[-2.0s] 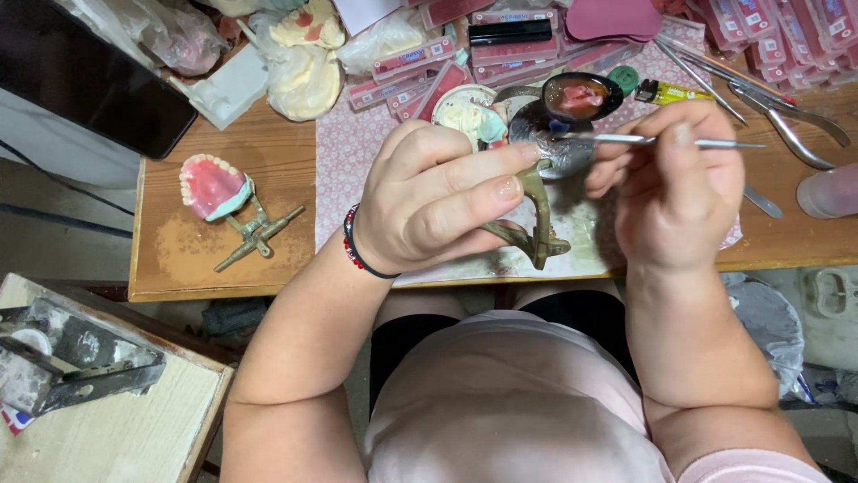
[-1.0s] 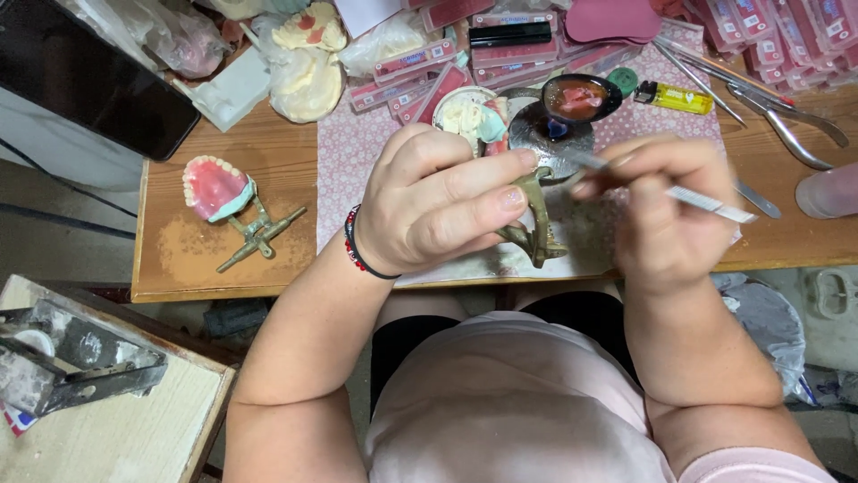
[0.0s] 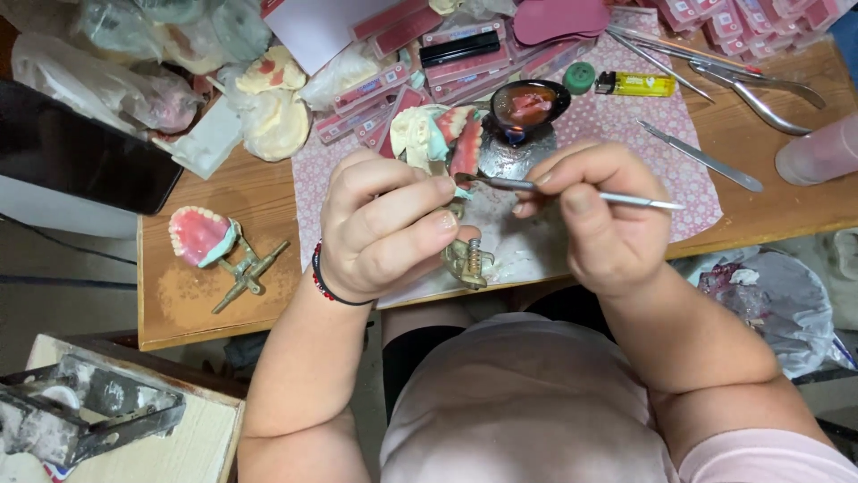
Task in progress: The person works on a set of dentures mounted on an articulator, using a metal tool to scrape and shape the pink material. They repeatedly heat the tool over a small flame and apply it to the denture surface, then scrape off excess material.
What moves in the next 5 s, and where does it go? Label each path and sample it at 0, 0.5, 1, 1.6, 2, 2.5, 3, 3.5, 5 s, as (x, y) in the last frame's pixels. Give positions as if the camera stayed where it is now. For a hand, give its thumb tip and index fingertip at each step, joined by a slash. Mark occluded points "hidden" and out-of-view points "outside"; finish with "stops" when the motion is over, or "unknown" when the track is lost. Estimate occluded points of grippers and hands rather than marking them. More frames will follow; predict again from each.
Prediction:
brass articulator with pink dentures on plaster casts: (453, 185) (446, 185) (440, 187) (436, 190) (432, 192) (430, 199) (424, 200) stops
slim metal wax spatula: (570, 192) (553, 229) (557, 236) (578, 222) (648, 127) (635, 172) (568, 201) (577, 193) (601, 204)
left hand: (470, 227)/(447, 223) (470, 228)/(449, 222) (461, 229)/(442, 218) (464, 241)/(410, 221) (463, 243)/(403, 215) (457, 247)/(403, 216) (457, 249)/(400, 214) (455, 249)/(399, 214) (454, 245)/(374, 205)
right hand: (572, 190)/(552, 184) (546, 232)/(530, 220) (552, 237)/(540, 228) (581, 223)/(565, 214) (662, 115)/(633, 118) (638, 162)/(608, 164) (582, 202)/(557, 196) (589, 197)/(567, 186) (623, 204)/(598, 198)

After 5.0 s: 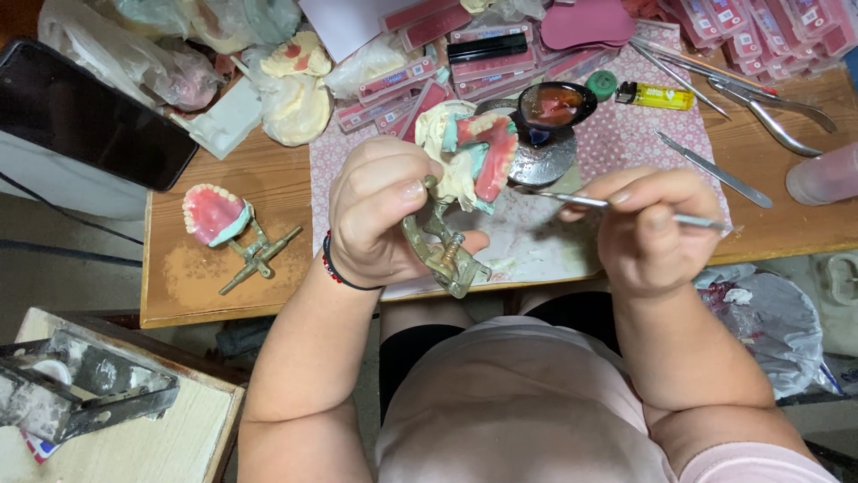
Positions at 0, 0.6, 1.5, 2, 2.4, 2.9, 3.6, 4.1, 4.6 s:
brass articulator with pink dentures on plaster casts: (456, 192) (411, 185) (428, 183) (412, 179) (413, 176) (413, 180) stops
slim metal wax spatula: (627, 208) (634, 182) (641, 154) (693, 165) (728, 156) (656, 191) (632, 183) (650, 197) hidden
round metal alcohol burner: (540, 153) (540, 153) (578, 171) (568, 170) stops
left hand: (483, 238)/(415, 191) (441, 231)/(342, 146) (437, 257)/(356, 138) (439, 232)/(347, 134) (439, 218)/(347, 131) (442, 220)/(350, 129) (445, 219)/(363, 136) stops
right hand: (651, 208)/(623, 202) (690, 91)/(684, 99) (569, 217)/(627, 155) (644, 222)/(678, 141) (718, 180)/(731, 174) (671, 193)/(664, 190) (574, 224)/(584, 192) (560, 209)/(571, 207) (572, 221)/(581, 211)

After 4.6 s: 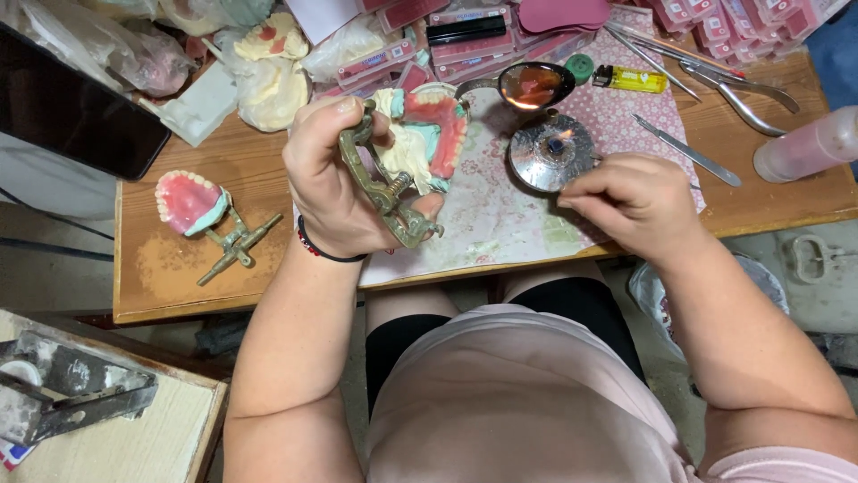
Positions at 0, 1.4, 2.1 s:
right hand: (556, 203)/(564, 193) (542, 200)/(559, 180) (605, 158)/(641, 165)

